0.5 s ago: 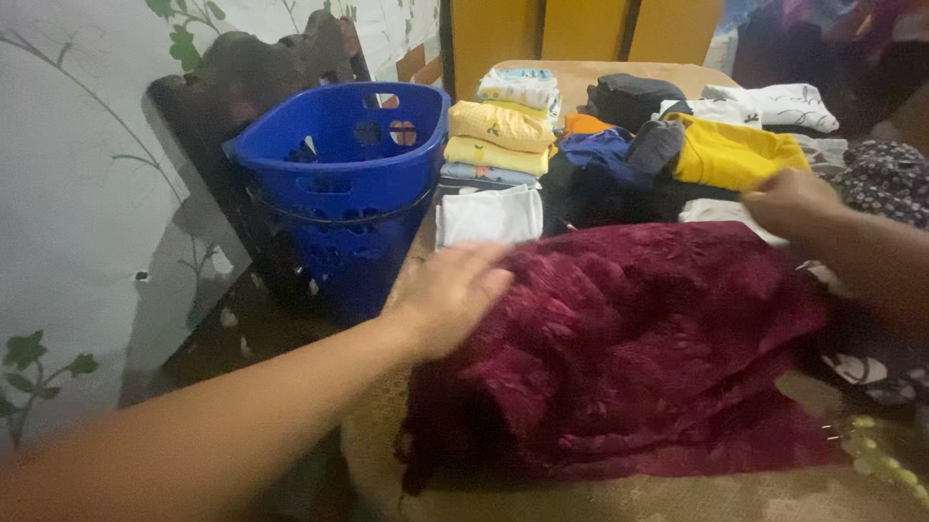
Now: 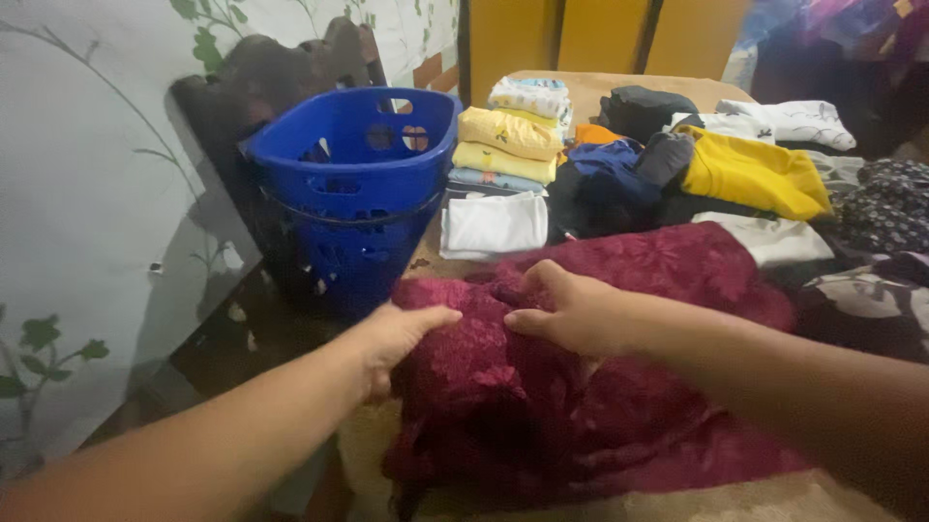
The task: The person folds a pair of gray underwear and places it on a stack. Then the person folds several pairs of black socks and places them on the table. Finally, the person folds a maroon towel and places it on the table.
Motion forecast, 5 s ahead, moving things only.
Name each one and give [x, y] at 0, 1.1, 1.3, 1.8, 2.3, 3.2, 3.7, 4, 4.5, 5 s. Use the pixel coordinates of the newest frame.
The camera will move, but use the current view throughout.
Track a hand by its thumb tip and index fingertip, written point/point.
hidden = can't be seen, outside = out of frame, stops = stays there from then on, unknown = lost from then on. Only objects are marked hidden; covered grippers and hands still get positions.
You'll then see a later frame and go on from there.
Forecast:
maroon patterned towel: [595, 370] [520, 407] [522, 392] [637, 369] [668, 374] [656, 361] stops
gray underwear: [663, 157] [663, 157] [663, 157] [663, 157] [663, 157] [670, 169] [614, 186] [605, 226] [615, 232] [615, 232]
left hand: [462, 307]/[460, 316] [536, 344]/[553, 327] [475, 311]/[450, 259] [544, 359]/[555, 357] [571, 307]/[556, 275] [621, 245]/[636, 220] [608, 237]/[611, 233] [575, 241]/[581, 238] [560, 247]/[568, 223] [657, 246]/[648, 194]
right hand: [501, 320]/[523, 285] [526, 308]/[545, 284] [541, 331]/[574, 318] [633, 322]/[596, 287] [653, 301]/[612, 270] [661, 178]/[686, 151] [653, 210]/[630, 177] [619, 240]/[644, 223] [640, 236]/[644, 230] [764, 244]/[766, 244]

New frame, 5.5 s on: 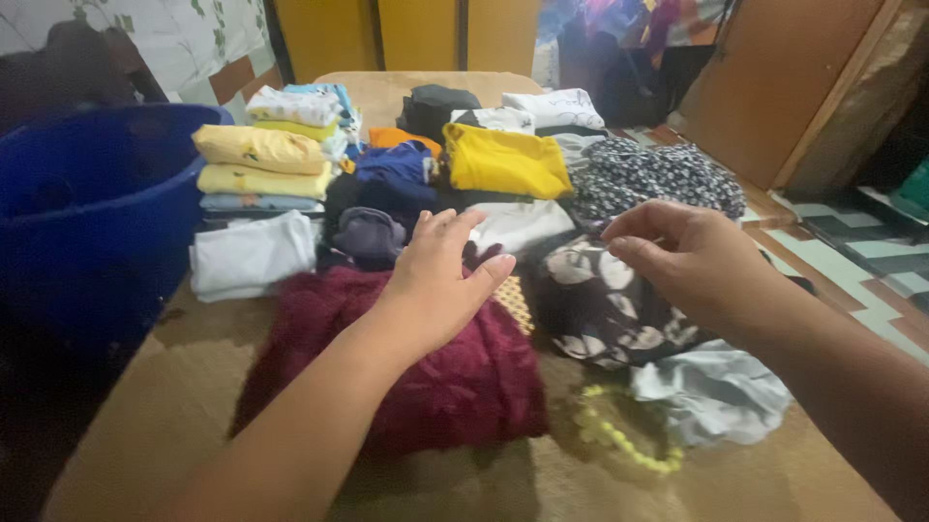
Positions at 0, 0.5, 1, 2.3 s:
left hand: [506, 266]/[478, 216] [574, 245]/[537, 201] [575, 240]/[523, 198] [458, 281]/[378, 241]
right hand: [617, 248]/[610, 243] [678, 238]/[668, 241] [643, 226]/[634, 226] [505, 251]/[503, 256]

